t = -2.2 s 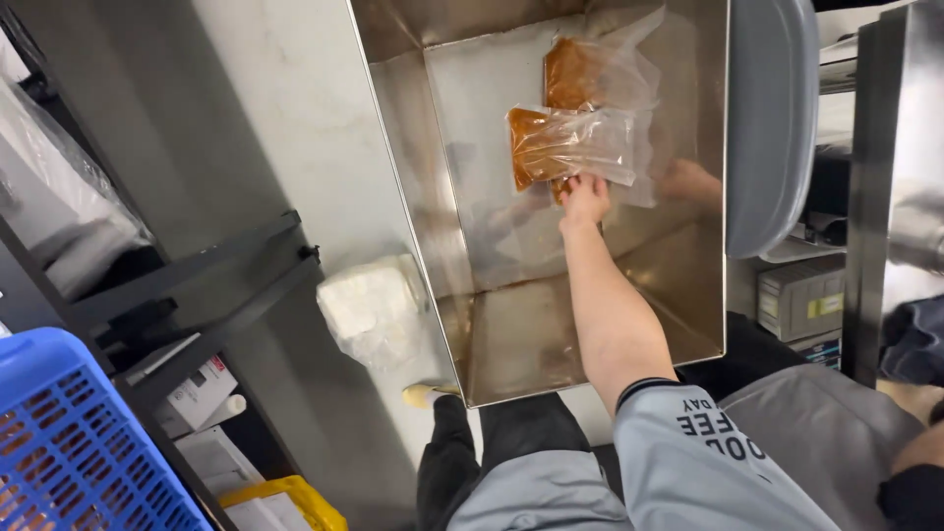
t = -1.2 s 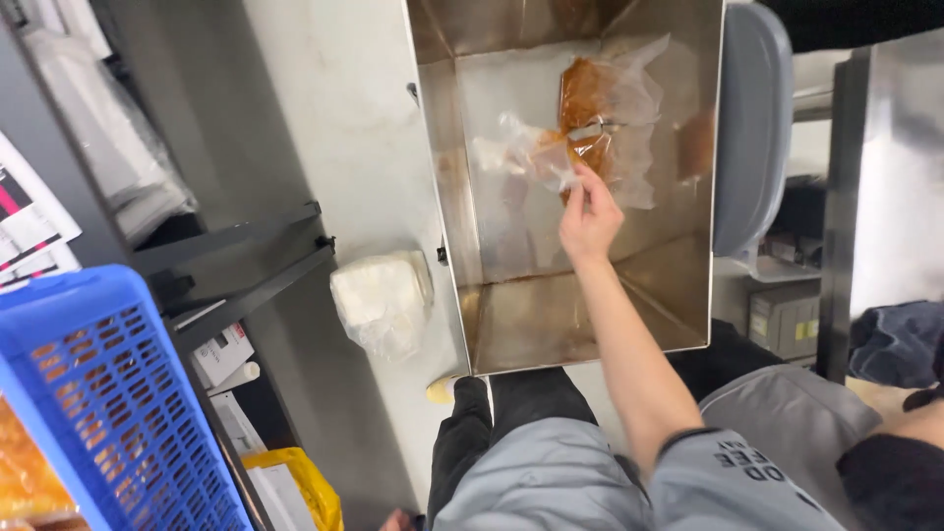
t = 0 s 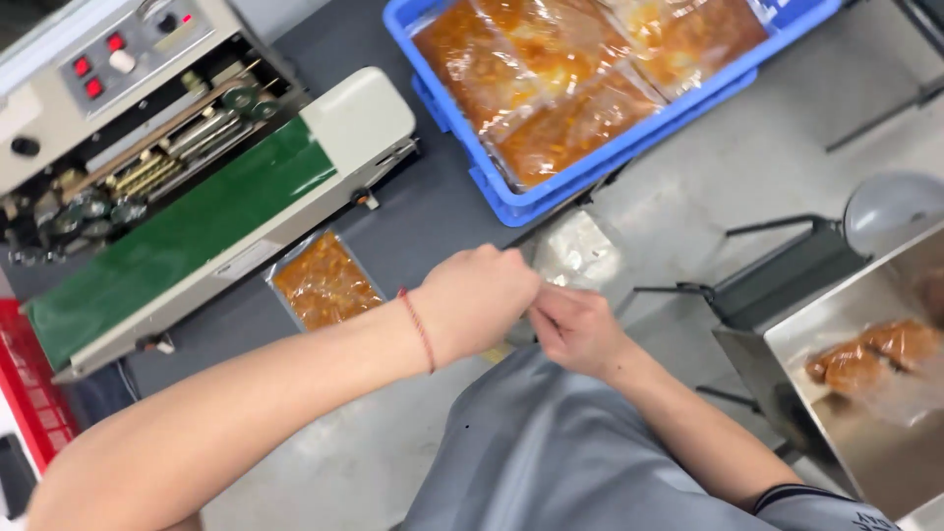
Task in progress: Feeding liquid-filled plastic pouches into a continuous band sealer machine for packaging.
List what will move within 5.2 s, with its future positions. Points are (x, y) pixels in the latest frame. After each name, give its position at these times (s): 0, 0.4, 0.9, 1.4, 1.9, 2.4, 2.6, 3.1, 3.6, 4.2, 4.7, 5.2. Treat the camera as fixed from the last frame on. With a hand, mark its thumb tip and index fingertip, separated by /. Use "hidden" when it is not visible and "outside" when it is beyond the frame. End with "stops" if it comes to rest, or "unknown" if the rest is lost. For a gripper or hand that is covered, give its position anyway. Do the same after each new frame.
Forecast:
clear plastic pouch of orange sauce: hidden (446, 294) (457, 161) (432, 144) (360, 171) (374, 203) (392, 194) (386, 163) (345, 73) (344, 77) (329, 45) (319, 38)
left hand: (496, 301)/(507, 314) (251, 293)/(234, 261) (379, 204)/(365, 188) (322, 156)/(321, 139) (274, 205)/(272, 195) (342, 262)/(335, 244) (350, 233)/(331, 216) (355, 204)/(340, 212) (287, 72)/(259, 105) (310, 119)/(309, 112) (276, 83)/(283, 87) (258, 69)/(263, 68)
right hand: (539, 304)/(539, 320) (492, 254)/(488, 266) (482, 96)/(489, 105) (447, 70)/(451, 71) (378, 109)/(382, 119) (385, 125)/(387, 137) (395, 126)/(391, 132) (405, 89)/(401, 95) (385, 8)/(389, 17) (369, 2)/(365, 8) outside outside

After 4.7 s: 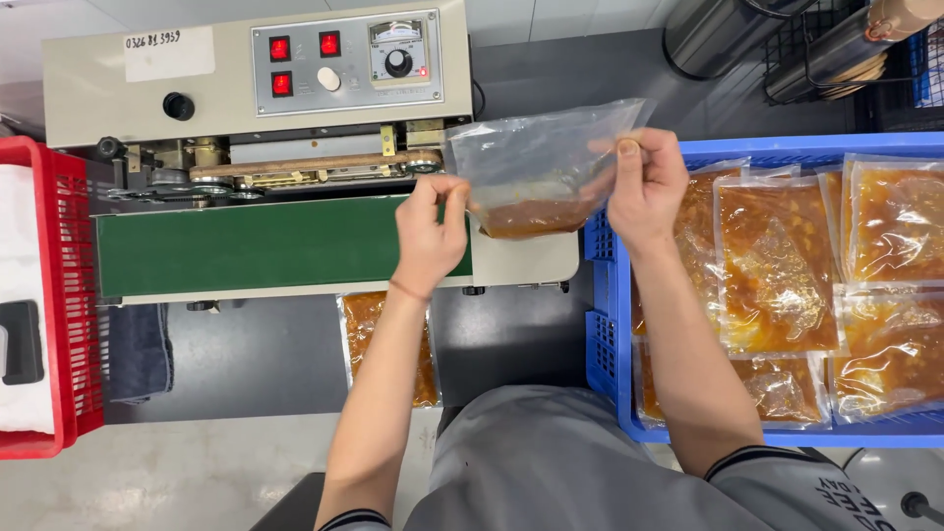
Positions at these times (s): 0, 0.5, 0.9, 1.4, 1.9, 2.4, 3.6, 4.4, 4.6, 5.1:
clear plastic pouch of orange sauce: (541, 173) (533, 153) (518, 198) (521, 201) (490, 203) (463, 205) (403, 214) (369, 221) (365, 220) (347, 221)
left hand: (464, 185)/(468, 190) (453, 159)/(458, 156) (453, 202)/(458, 202) (455, 204)/(467, 215) (424, 201)/(439, 210) (398, 204)/(414, 214) (332, 212)/(347, 220) (308, 214)/(320, 224) (316, 203)/(325, 212) (289, 208)/(299, 219)
right hand: (627, 138)/(617, 138) (615, 102)/(599, 107) (591, 167)/(578, 171) (585, 183)/(568, 193) (551, 182)/(537, 191) (523, 184)/(511, 196) (471, 204)/(463, 215) (446, 201)/(446, 213) (417, 194)/(413, 207) (398, 204)/(392, 215)

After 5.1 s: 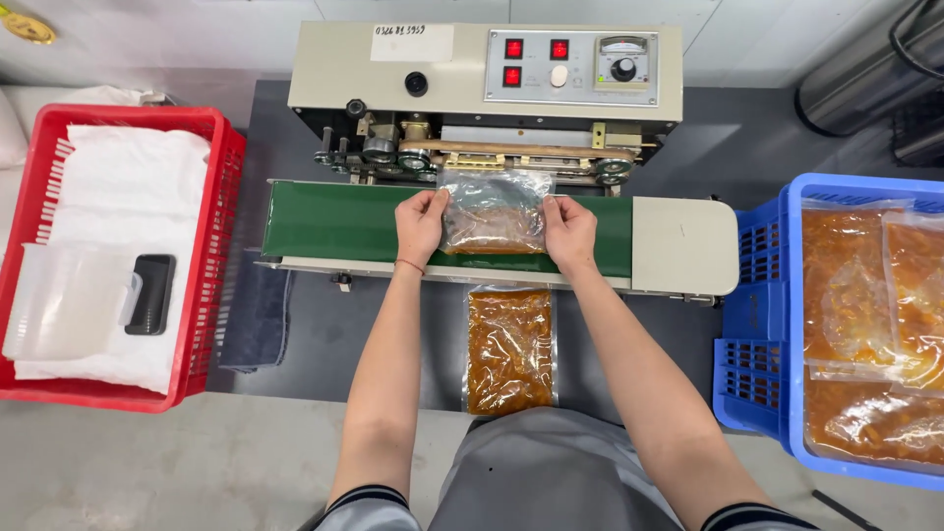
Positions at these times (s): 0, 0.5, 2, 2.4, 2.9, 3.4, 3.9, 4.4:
clear plastic pouch of orange sauce: (496, 212) (473, 212) (414, 209) (398, 207) (379, 200) (359, 198) (331, 195) (390, 257)
left hand: (446, 193)/(451, 204) (424, 188)/(431, 203) (360, 182)/(370, 195) (345, 181)/(354, 193) (326, 179)/(334, 195) (306, 181)/(315, 196) (280, 212)/(292, 213) (341, 275)/(349, 274)
right hand: (547, 203)/(538, 213) (526, 202)/(517, 213) (466, 196)/(457, 208) (451, 194)/(445, 209) (436, 193)/(430, 211) (412, 191)/(406, 208) (378, 193)/(377, 205) (437, 244)/(437, 263)

